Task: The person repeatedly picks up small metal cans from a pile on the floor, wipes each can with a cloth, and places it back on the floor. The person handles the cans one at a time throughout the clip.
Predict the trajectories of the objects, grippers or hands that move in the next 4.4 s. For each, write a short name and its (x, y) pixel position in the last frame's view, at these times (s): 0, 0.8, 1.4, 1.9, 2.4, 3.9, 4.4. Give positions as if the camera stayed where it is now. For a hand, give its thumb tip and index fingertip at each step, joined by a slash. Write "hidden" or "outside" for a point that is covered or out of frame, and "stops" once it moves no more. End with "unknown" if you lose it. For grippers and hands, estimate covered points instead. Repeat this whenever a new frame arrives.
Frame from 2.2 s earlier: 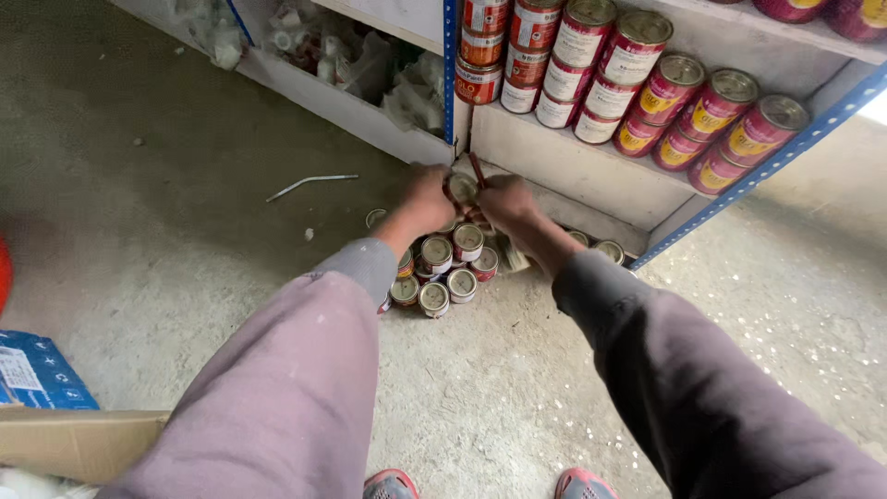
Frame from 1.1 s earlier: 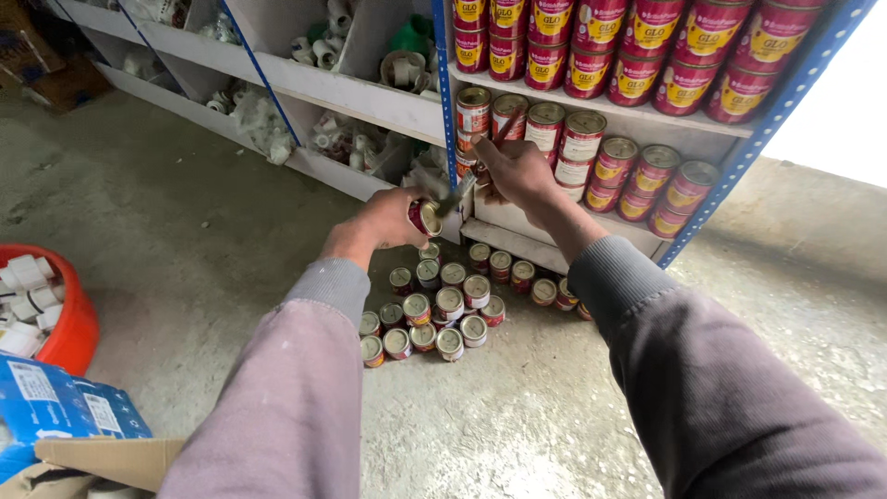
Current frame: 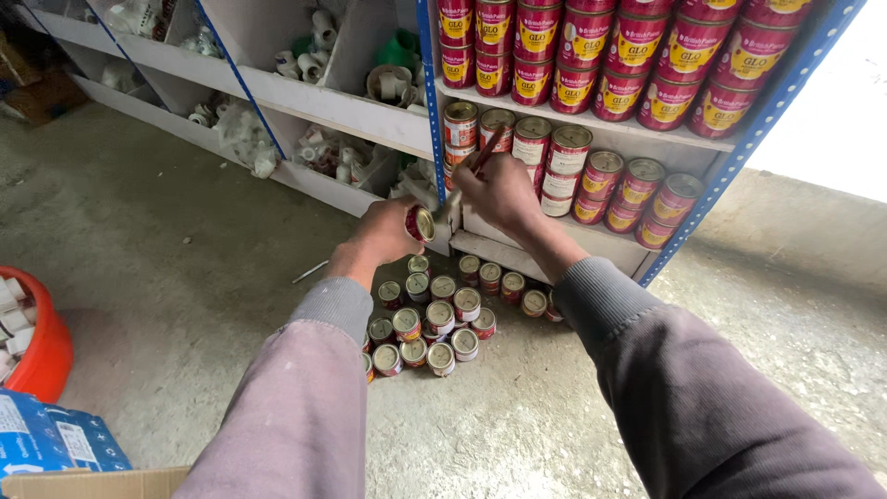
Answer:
small magenta paint can with yellow label: (419, 223) (422, 218) (415, 213) (420, 211) (428, 206) (424, 203) (416, 198)
left hand: (424, 245)/(423, 212) (420, 233)/(429, 202) (416, 234)/(418, 197) (428, 228)/(423, 193) (436, 226)/(431, 194) (419, 222)/(420, 184) (432, 217)/(420, 191)
right hand: (448, 181)/(463, 204) (440, 180)/(447, 202) (462, 167)/(467, 193) (453, 154)/(452, 167) (465, 168)/(468, 183) (463, 153)/(456, 172) (473, 159)/(463, 174)

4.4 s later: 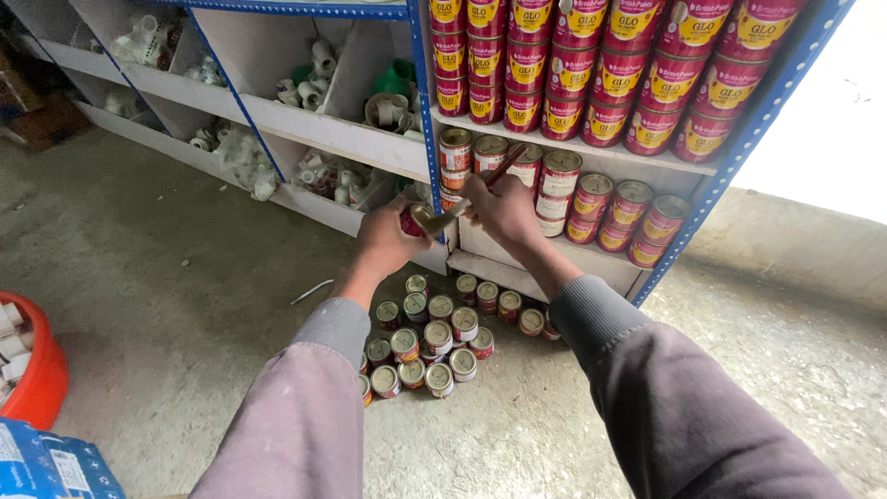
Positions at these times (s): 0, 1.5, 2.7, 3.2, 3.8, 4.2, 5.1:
small magenta paint can with yellow label: (416, 220) (390, 201) (377, 206) stops
paintbrush with red-brown handle: (471, 194) (449, 169) (459, 177) (443, 198) (454, 169) (451, 174) (442, 198)
left hand: (431, 239)/(420, 213) (392, 190)/(386, 196) (368, 183)/(374, 201) (380, 192)/(372, 207) (376, 189)/(382, 203) (365, 188)/(376, 208) (370, 182)/(363, 208)
right hand: (470, 183)/(461, 197) (444, 150)/(440, 166) (459, 165)/(451, 171) (436, 188)/(431, 198) (452, 165)/(440, 180) (440, 160)/(428, 171) (431, 180)/(425, 193)

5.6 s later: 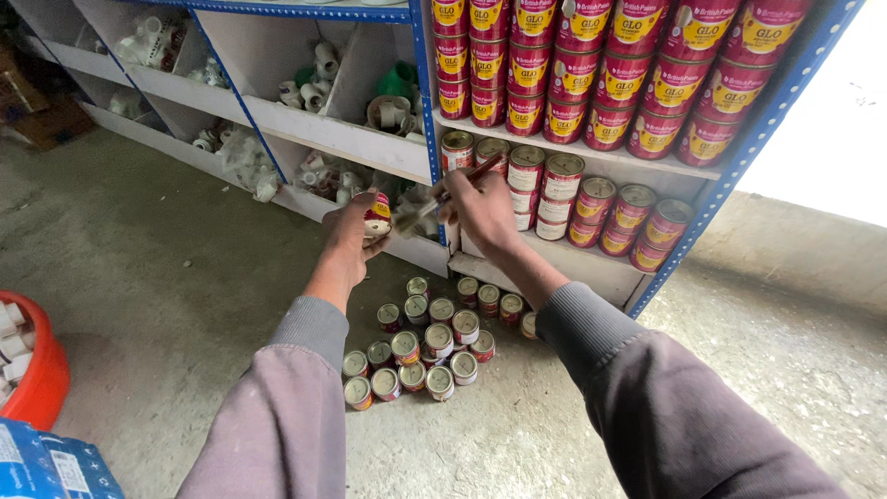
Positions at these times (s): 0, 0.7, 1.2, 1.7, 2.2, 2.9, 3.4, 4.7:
small magenta paint can with yellow label: (376, 215) (374, 213) (379, 215) (379, 212) (390, 217) (467, 267) (534, 298) (527, 374)
paintbrush with red-brown handle: (443, 195) (451, 189) (449, 187) (441, 185) (460, 198) (507, 283) (567, 316) (545, 339)
left hand: (374, 190)/(372, 211) (362, 198)/(368, 214) (363, 197)/(373, 211) (360, 198)/(367, 213) (379, 196)/(377, 211) (469, 275)/(475, 242) (533, 305)/(531, 292) (525, 362)/(521, 352)
right hand: (444, 177)/(434, 186) (453, 178)/(440, 178) (447, 178)/(428, 187) (440, 173)/(425, 186) (463, 187)/(453, 189) (475, 247)/(481, 265) (540, 288)/(546, 302) (530, 323)/(543, 340)

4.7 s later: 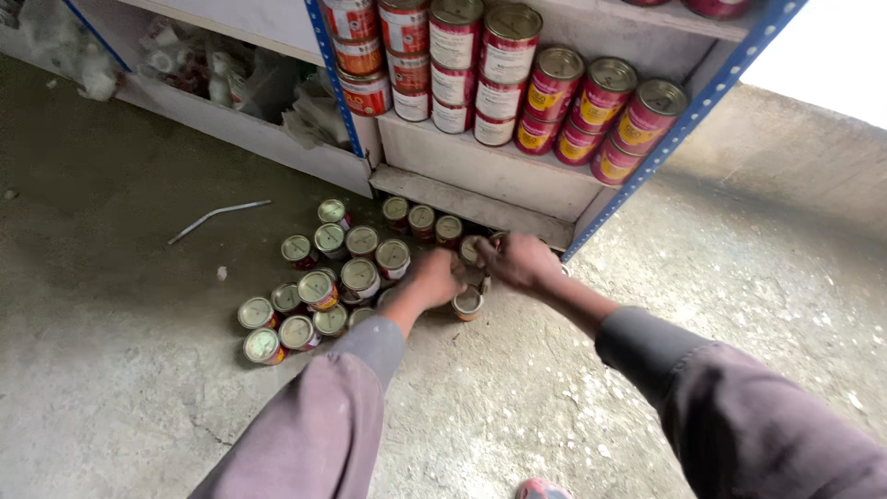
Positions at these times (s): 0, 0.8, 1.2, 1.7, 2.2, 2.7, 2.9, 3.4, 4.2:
paintbrush with red-brown handle: (488, 266) (394, 178) (392, 176) (418, 182) (434, 170) (450, 183) (414, 204) (400, 192) (424, 185)
left hand: (466, 289)/(462, 278) (367, 189)/(362, 185) (361, 194)/(358, 185) (369, 190)/(365, 179) (387, 191)/(381, 177) (388, 186)/(384, 171) (380, 182)/(377, 169) (365, 183)/(357, 174) (391, 189)/(382, 177)
right hand: (470, 249)/(485, 266) (403, 174)/(408, 192) (398, 169)/(401, 174) (432, 190)/(438, 204) (430, 176)/(428, 177) (459, 200)/(462, 204) (427, 194)/(424, 202) (405, 186)/(398, 186) (429, 179)/(419, 181)

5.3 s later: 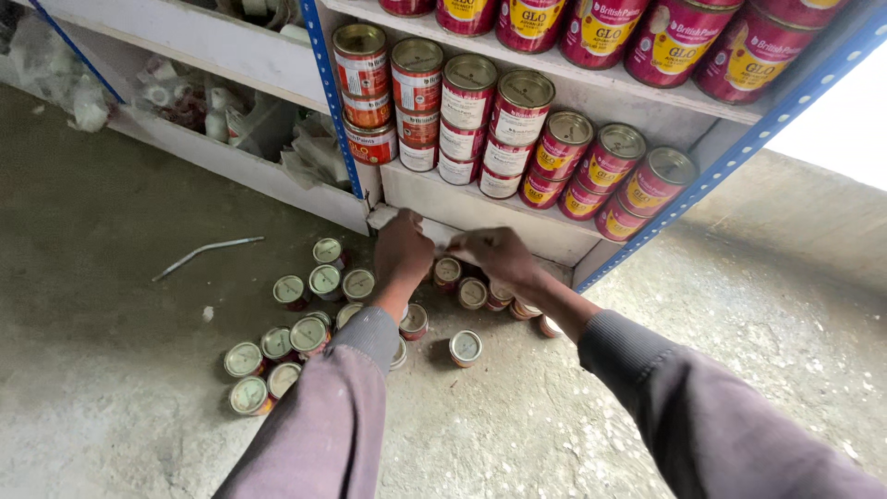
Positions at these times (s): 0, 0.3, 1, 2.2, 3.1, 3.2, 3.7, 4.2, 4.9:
paintbrush with red-brown handle: (455, 249) (464, 258) (483, 230) (517, 245) (517, 256) (517, 257) (516, 262) (522, 264) (516, 257)
tiny orange-red paint can: hidden hidden hidden (530, 304) (530, 304) (517, 324) (494, 346) stops
left hand: (417, 239)/(418, 224) (418, 233)/(419, 222) (429, 238)/(429, 226) (461, 236)/(466, 229) (478, 249)/(483, 242) (478, 249)/(484, 240) (490, 252)/(495, 248) (511, 275)/(528, 250) (496, 269)/(507, 251)
right hand: (462, 242)/(450, 249) (480, 251)/(475, 263) (496, 231)/(482, 231) (522, 255)/(537, 274) (543, 282)/(541, 285) (535, 276)/(528, 284) (521, 279)/(529, 284) (529, 271)/(528, 271) (519, 257)/(536, 261)

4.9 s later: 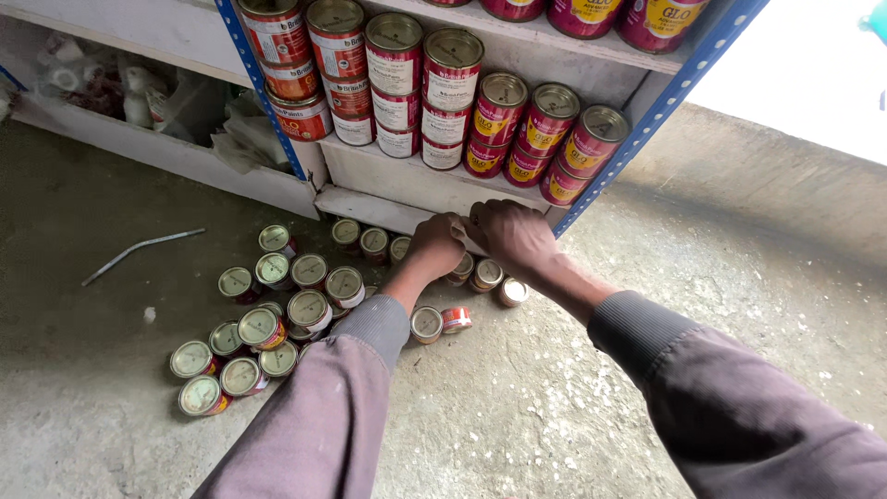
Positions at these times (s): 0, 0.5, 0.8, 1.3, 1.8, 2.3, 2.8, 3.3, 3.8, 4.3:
paintbrush with red-brown handle: (468, 229) (474, 227) (472, 225) (474, 226) (473, 265) (416, 254) (312, 211) (310, 243) (319, 296) (260, 147)
small red paint can with white label: (309, 312) (309, 312) (309, 312) (309, 312) (309, 312) (309, 312) (309, 312) (309, 312) (305, 307) (209, 155)
left hand: (451, 243)/(463, 224) (452, 236)/(462, 218) (455, 234)/(466, 216) (450, 235)/(462, 219) (445, 245)/(453, 231) (418, 223)/(420, 241) (334, 221)/(318, 231) (302, 257)/(301, 259) (317, 324)/(298, 286) (269, 183)/(221, 127)
right hand: (471, 229)/(489, 232) (479, 234)/(495, 237) (487, 237)/(498, 245) (486, 230)/(495, 235) (459, 229)/(476, 253) (412, 213)/(423, 245) (288, 167)/(312, 196) (310, 230)/(317, 246) (317, 298)/(319, 290) (248, 134)/(254, 143)

